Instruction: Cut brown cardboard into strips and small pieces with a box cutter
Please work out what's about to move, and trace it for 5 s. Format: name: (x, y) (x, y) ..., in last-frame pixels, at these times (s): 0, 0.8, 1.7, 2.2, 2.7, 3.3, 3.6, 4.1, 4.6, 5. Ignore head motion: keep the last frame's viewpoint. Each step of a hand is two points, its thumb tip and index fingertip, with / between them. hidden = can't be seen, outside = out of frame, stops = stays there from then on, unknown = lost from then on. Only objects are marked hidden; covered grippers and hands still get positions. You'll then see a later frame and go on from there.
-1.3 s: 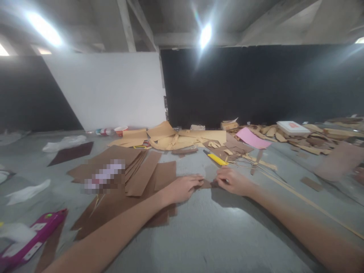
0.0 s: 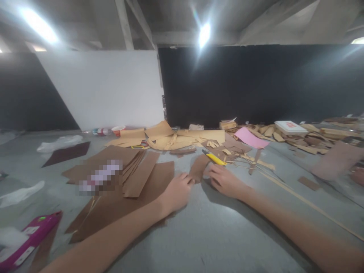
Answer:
yellow box cutter: (215, 159) (230, 144) (208, 178) (205, 181) (201, 179) (202, 180) (204, 180) (207, 183) (212, 190) (216, 189)
brown cardboard strip: (199, 168) (208, 172) (211, 165) stops
left hand: (189, 190)/(196, 186) (192, 193)/(199, 182) (188, 181)/(195, 174) (188, 180)/(197, 175) (187, 181)/(196, 175) (188, 182)/(195, 176) stops
right hand: (211, 179)/(203, 176) (234, 152)/(232, 141) (209, 182)/(203, 172) (206, 188)/(199, 174) (206, 188)/(199, 173) (204, 185)/(198, 172) (205, 185)/(199, 174) (209, 189)/(201, 178) (214, 195)/(205, 182) (221, 198)/(211, 184)

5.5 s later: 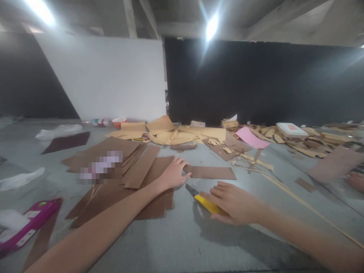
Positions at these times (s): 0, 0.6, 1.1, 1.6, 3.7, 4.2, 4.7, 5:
brown cardboard strip: (209, 172) (202, 172) (204, 172) stops
left hand: (190, 174)/(190, 168) (189, 174)/(189, 165) (189, 171)/(188, 173) (191, 172)/(189, 173) (192, 174)/(187, 178) stops
right hand: (211, 217)/(200, 196) (196, 172)/(198, 172) (195, 175)/(197, 174) (193, 174)/(194, 175) unknown

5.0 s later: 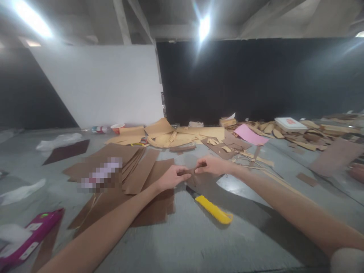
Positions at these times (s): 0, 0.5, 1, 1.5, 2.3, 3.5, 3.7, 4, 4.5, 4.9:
yellow box cutter: (210, 208) (210, 208) (210, 208) (208, 204) (211, 178) (202, 182) (202, 181) (202, 182) (204, 183) (209, 190)
brown cardboard strip: (205, 174) (206, 174) (207, 169) (211, 167) stops
left hand: (192, 176)/(189, 179) (191, 178)/(189, 179) (189, 175)/(195, 173) (187, 181)/(200, 178) (186, 183)/(201, 180) (185, 182)/(196, 176) (186, 182)/(196, 177) (185, 182)/(195, 179) (184, 183)/(195, 178) (184, 183)/(195, 175)
right hand: (195, 172)/(198, 173) (196, 172)/(199, 173) (200, 168)/(203, 170) (203, 207)/(202, 192) (210, 181)/(205, 170) (204, 187)/(201, 173) (204, 185)/(201, 172) (204, 186)/(201, 171) (206, 189)/(202, 176) (211, 195)/(205, 179)

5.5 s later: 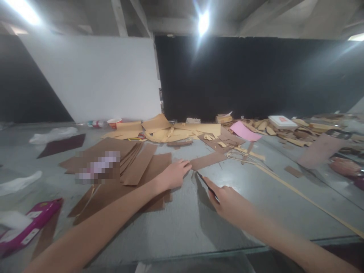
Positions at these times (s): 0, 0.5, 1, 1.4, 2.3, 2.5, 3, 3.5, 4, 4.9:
yellow box cutter: (210, 190) (201, 205) (201, 210) stops
brown cardboard strip: (206, 161) (207, 161) (206, 161) (208, 158) (212, 167) (212, 167) (212, 166) (212, 166) (218, 163) (197, 163)
small brown cardboard piece: hidden hidden hidden hidden hidden hidden hidden (186, 164) (179, 160) (158, 157)
left hand: (181, 177)/(192, 169) (188, 170)/(191, 168) (190, 170)/(190, 168) (187, 167)/(190, 166) (192, 161)/(189, 169) (191, 162)/(187, 169) (189, 161)/(185, 168) (188, 160)/(185, 168) (182, 155)/(180, 162) (186, 152)/(192, 155)
right hand: (211, 193)/(205, 178) (204, 214)/(195, 190) (197, 170)/(193, 167) (196, 169)/(192, 164) (209, 169)/(215, 171) (209, 169)/(215, 171) (208, 167)/(217, 169) (207, 167)/(214, 169) (211, 162)/(221, 165) (195, 161)/(195, 166)

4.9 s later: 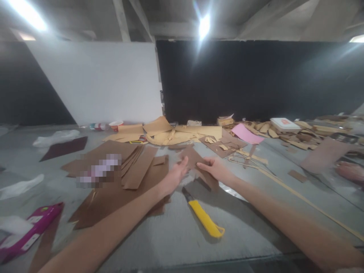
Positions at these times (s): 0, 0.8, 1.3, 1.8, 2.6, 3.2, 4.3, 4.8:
brown cardboard strip: (198, 167) (180, 200) (183, 177) (183, 175) (177, 165) (183, 178) (190, 172) (192, 172)
left hand: (187, 156)/(193, 159) (198, 178)/(200, 188) (192, 176)/(193, 183) (189, 175)/(186, 176) (181, 162)/(174, 166) (187, 175)/(180, 179) (191, 175)/(195, 169) (192, 175)/(198, 171)
right hand: (196, 166)/(196, 170) (194, 169)/(193, 173) (201, 161)/(201, 164) (202, 160)/(201, 162) (217, 179)/(220, 166) (201, 163)/(201, 167) (199, 174)/(199, 177) (199, 176)/(200, 181)

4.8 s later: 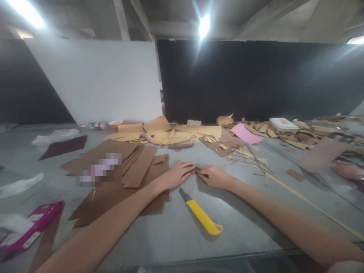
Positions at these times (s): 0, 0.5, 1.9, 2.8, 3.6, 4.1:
right hand: (199, 175)/(200, 180) (198, 176)/(200, 181) (199, 176)/(199, 180) (198, 176)/(198, 181) (201, 174)/(202, 177) (205, 170)/(203, 173)

